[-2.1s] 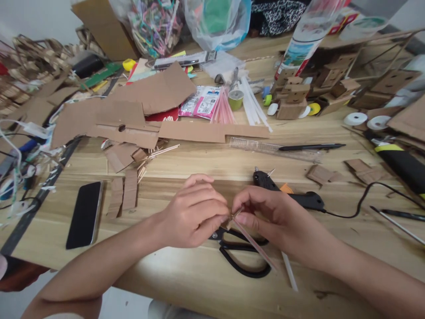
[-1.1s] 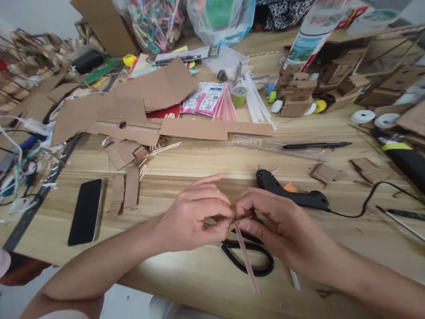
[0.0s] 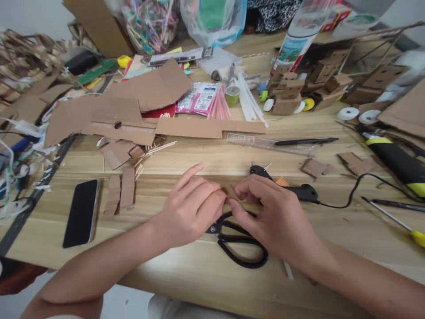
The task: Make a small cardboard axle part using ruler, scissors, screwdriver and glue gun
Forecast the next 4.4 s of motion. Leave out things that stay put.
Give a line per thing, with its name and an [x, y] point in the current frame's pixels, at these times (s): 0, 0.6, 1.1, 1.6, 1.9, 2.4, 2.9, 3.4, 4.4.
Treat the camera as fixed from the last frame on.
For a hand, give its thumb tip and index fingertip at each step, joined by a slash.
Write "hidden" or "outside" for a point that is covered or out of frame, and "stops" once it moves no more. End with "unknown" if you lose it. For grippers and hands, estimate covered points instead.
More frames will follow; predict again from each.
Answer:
folded cardboard axle bracket: [230, 192] [230, 193] [233, 192] [230, 192] [230, 193] [228, 191] [228, 190] [229, 191] [222, 182]
left hand: [220, 195]/[222, 200] [221, 196]/[226, 201] [223, 198]/[227, 205] [226, 199]/[226, 204] [224, 194]/[225, 203] [221, 195]/[222, 202] [232, 197]/[223, 190] [223, 193]/[221, 202] [221, 195]/[216, 168]
right hand: [235, 197]/[239, 207] [236, 196]/[242, 208] [238, 196]/[246, 207] [236, 197]/[245, 205] [236, 193]/[242, 206] [239, 192]/[249, 204] [237, 189]/[248, 206] [242, 191]/[254, 210] [243, 181]/[234, 180]

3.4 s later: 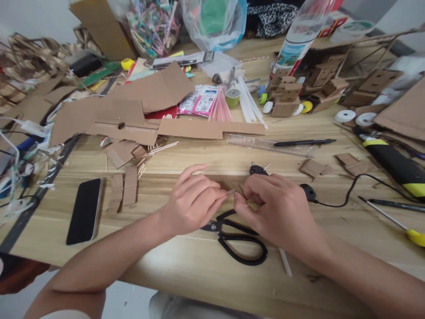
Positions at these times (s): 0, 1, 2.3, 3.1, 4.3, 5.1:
folded cardboard axle bracket: [229, 190] [222, 181] [239, 186] [234, 184] [226, 191] [228, 185]
pink plastic straw: hidden [231, 179] [236, 185] [231, 181] [222, 190] [228, 184]
left hand: [223, 191]/[222, 200] [221, 193]/[217, 167] [226, 194]/[214, 177] [221, 192]/[211, 173] [225, 194]/[228, 186] [223, 196]/[220, 166]
right hand: [242, 189]/[253, 208] [243, 179]/[234, 179] [244, 187]/[237, 175] [262, 189]/[259, 210] [267, 204]/[247, 217] [265, 192]/[253, 214]

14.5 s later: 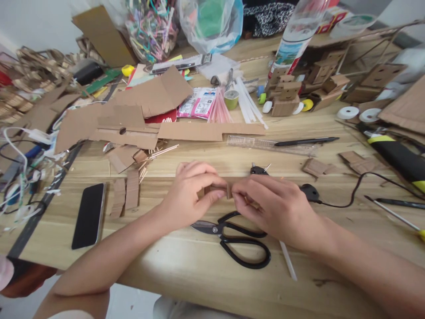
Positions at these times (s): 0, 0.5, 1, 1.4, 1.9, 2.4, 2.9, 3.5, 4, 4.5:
folded cardboard axle bracket: [219, 190] [221, 178] [220, 178] [221, 177] [209, 171] [220, 176] [223, 179] [223, 180] [224, 181] [222, 187]
left hand: [226, 189]/[222, 193] [222, 185]/[217, 202] [222, 183]/[213, 204] [220, 183]/[212, 204] [204, 172]/[194, 192] [223, 185]/[216, 201] [224, 189]/[216, 204] [223, 188]/[213, 203] [225, 193]/[211, 187] [225, 193]/[222, 182]
right hand: [239, 187]/[237, 202] [231, 190]/[234, 206] [237, 184]/[236, 195] [238, 184]/[236, 198] [245, 180]/[237, 190] [233, 184]/[234, 201] [238, 191]/[242, 211] [237, 194]/[243, 208] [244, 191]/[246, 205] [241, 193]/[248, 208]

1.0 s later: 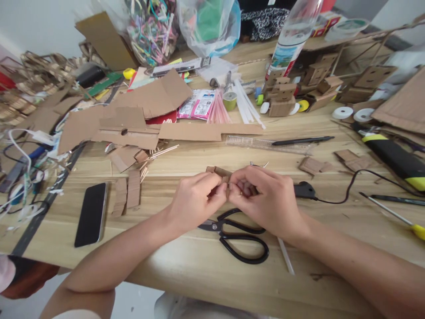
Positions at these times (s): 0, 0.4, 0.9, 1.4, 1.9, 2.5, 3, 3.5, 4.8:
folded cardboard axle bracket: [219, 175] [220, 174] [209, 169] [219, 174] [222, 177] [222, 178] [223, 179] stops
left hand: [221, 180]/[213, 200] [219, 180]/[211, 200] [204, 170]/[194, 189] [222, 182]/[216, 198] [223, 186]/[215, 201] [221, 184]/[213, 199] [224, 189]/[210, 184] [224, 190]/[221, 180] [222, 187]/[222, 175]
right hand: [236, 181]/[234, 191] [236, 181]/[235, 194] [243, 177]/[235, 187] [231, 182]/[233, 198] [236, 188]/[240, 207] [235, 191]/[241, 204] [242, 188]/[244, 201] [239, 189]/[246, 203] [229, 186]/[225, 181]

